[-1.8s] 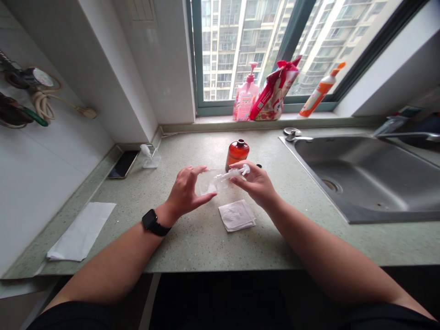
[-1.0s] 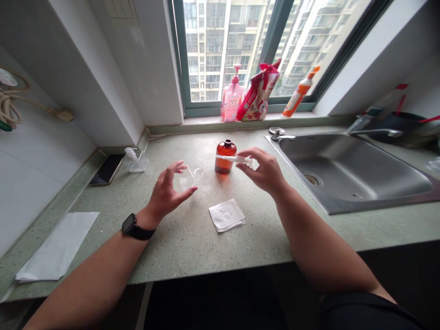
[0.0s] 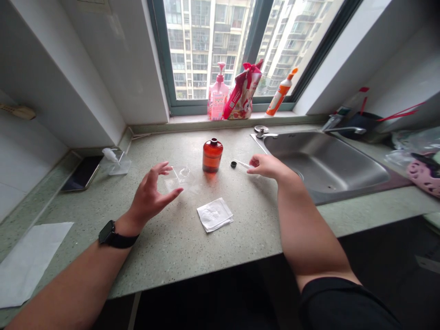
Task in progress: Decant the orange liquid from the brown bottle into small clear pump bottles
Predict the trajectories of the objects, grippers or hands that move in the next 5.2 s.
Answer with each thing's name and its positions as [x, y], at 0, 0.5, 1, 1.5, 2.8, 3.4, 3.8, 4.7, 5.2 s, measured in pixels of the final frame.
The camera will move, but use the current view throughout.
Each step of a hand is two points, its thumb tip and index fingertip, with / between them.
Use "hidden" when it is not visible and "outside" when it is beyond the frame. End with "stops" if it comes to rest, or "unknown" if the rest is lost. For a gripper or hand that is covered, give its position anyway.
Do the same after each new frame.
small clear square bottle: [175, 181] [176, 182] [177, 183] [178, 177] [185, 165] [185, 168] [189, 170] [191, 175] [192, 177]
brown bottle of orange liquid: [212, 156] [212, 156] [212, 156] [212, 156] [206, 151] [205, 150] [214, 150] [211, 159] [210, 158]
left hand: [182, 191]/[169, 164] [182, 191]/[171, 165] [183, 192]/[172, 165] [183, 191]/[169, 164] [186, 173]/[170, 156] [189, 177]/[173, 157] [193, 181]/[178, 160] [198, 185]/[184, 162] [200, 187]/[186, 164]
right hand: [248, 173]/[251, 168] [247, 177]/[249, 173] [245, 179]/[245, 172] [241, 168]/[244, 162] [201, 161]/[210, 145] [202, 160]/[213, 142] [211, 161]/[220, 143] [216, 166]/[214, 149] [218, 165]/[213, 149]

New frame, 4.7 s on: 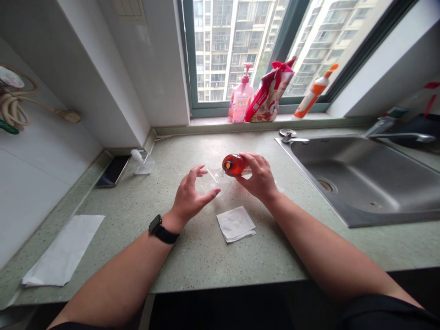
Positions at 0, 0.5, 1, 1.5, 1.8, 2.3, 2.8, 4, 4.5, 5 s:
left hand: [219, 191]/[206, 167] [221, 193]/[207, 168] [221, 194]/[207, 169] [222, 195]/[208, 170] [223, 195]/[208, 169] stops

